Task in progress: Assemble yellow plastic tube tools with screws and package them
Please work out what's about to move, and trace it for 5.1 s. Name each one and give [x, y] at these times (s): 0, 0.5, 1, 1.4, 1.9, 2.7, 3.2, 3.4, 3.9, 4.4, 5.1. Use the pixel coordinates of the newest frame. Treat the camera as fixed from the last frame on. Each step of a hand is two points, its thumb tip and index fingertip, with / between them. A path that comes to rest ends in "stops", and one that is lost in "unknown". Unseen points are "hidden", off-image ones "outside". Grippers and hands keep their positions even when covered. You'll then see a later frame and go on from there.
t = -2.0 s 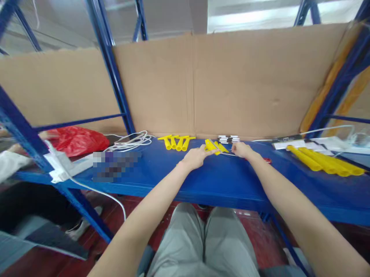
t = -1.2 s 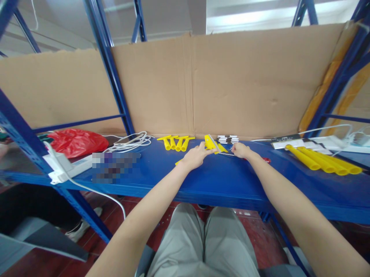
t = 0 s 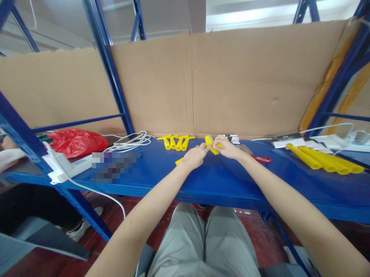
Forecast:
yellow T-shaped plastic scraper: [202, 149] [202, 149] [201, 148] [200, 149] [200, 148] [200, 149] [202, 151] [202, 151] [202, 150] [188, 150] [198, 157]
left hand: [200, 154]/[211, 145] [199, 153]/[211, 145] [199, 152]/[209, 144] [198, 152]/[208, 143] [198, 152]/[209, 147] [199, 152]/[209, 148] [200, 153]/[210, 150] [200, 153]/[211, 149] [201, 152]/[212, 148] [192, 137]/[183, 127] [208, 150]/[207, 141]
right hand: [213, 146]/[214, 149] [214, 147]/[214, 150] [213, 144]/[211, 141] [212, 150]/[215, 151] [212, 152]/[214, 153] [235, 143]/[231, 144] [242, 148]/[236, 148] [242, 148]/[237, 148] [242, 151]/[240, 153] [238, 152]/[239, 153] [215, 143]/[215, 145]

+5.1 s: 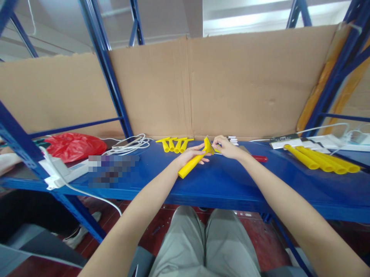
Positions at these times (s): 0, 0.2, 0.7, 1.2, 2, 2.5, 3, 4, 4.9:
left hand: [206, 152]/[206, 143] [207, 154]/[207, 143] [206, 154]/[207, 144] [207, 155]/[207, 145] [211, 159]/[212, 150] [210, 158]/[213, 148] stops

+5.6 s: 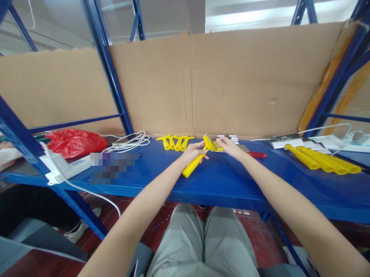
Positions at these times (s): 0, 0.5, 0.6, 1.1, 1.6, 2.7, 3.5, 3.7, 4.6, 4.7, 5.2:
yellow T-shaped plastic scraper: [198, 158] [188, 158] stops
red-handled screwdriver: [250, 154] [250, 154] [245, 154] [243, 155] [240, 151] [235, 147] [235, 147] [234, 146] [229, 145] [229, 144] [228, 148]
left hand: [208, 151]/[211, 141] [197, 149]/[198, 140] [197, 149]/[198, 141] [198, 150]/[200, 143] [199, 151]/[199, 141] [200, 150]/[198, 142] [199, 151]/[198, 142] [198, 151]/[199, 143] [195, 150]/[195, 142] stops
right hand: [215, 140]/[215, 143] [255, 156]/[255, 156] [254, 156]/[254, 157] [245, 160]/[246, 157] [242, 156]/[242, 153] [235, 152]/[236, 149] [235, 151]/[236, 148] [236, 150]/[236, 147] [230, 149]/[232, 145] [231, 147]/[233, 145] [229, 151]/[232, 152]

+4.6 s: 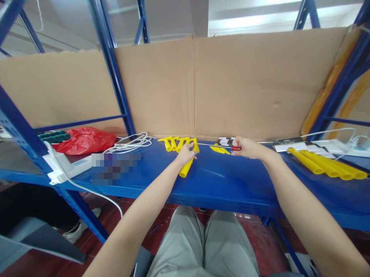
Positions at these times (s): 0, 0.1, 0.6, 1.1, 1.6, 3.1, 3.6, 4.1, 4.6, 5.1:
right hand: [232, 152]/[234, 148] [234, 149]/[235, 147] [231, 154]/[234, 154] [231, 150]/[232, 152] [229, 151]/[233, 152] [231, 153]/[232, 151] [229, 153]/[229, 154] [231, 152]/[232, 152] [231, 153]/[234, 154] [230, 154]/[230, 151]

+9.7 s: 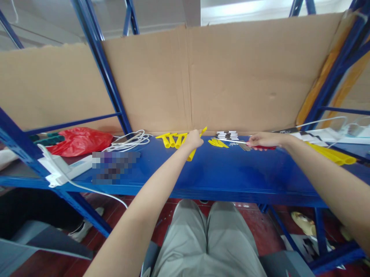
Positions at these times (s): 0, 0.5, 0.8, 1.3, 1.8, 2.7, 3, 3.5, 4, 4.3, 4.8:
red-handled screwdriver: [253, 145] [257, 153] [254, 152] [240, 147] stops
black and white card sleeve: [227, 132] [227, 132] [227, 132] [227, 132] [227, 132] [225, 128] [221, 115] [216, 123] [211, 133] [208, 132] [214, 128]
left hand: [198, 141]/[202, 133] [203, 145]/[200, 141] [192, 138]/[192, 133] [183, 139]/[188, 136] [190, 142]/[197, 140] [190, 141]/[197, 139] [193, 136]/[197, 134] [209, 118]/[212, 122] [206, 130]/[207, 132] [202, 130]/[203, 131] [196, 138]/[192, 132]
right hand: [242, 146]/[251, 150] [251, 157]/[256, 157] [253, 152]/[253, 154] [254, 134]/[256, 135] [231, 122]/[234, 121] [230, 126]/[232, 124] [229, 114]/[234, 109] [224, 124]/[226, 119] [217, 133]/[220, 125] [214, 136]/[214, 131] [221, 127]/[223, 130]

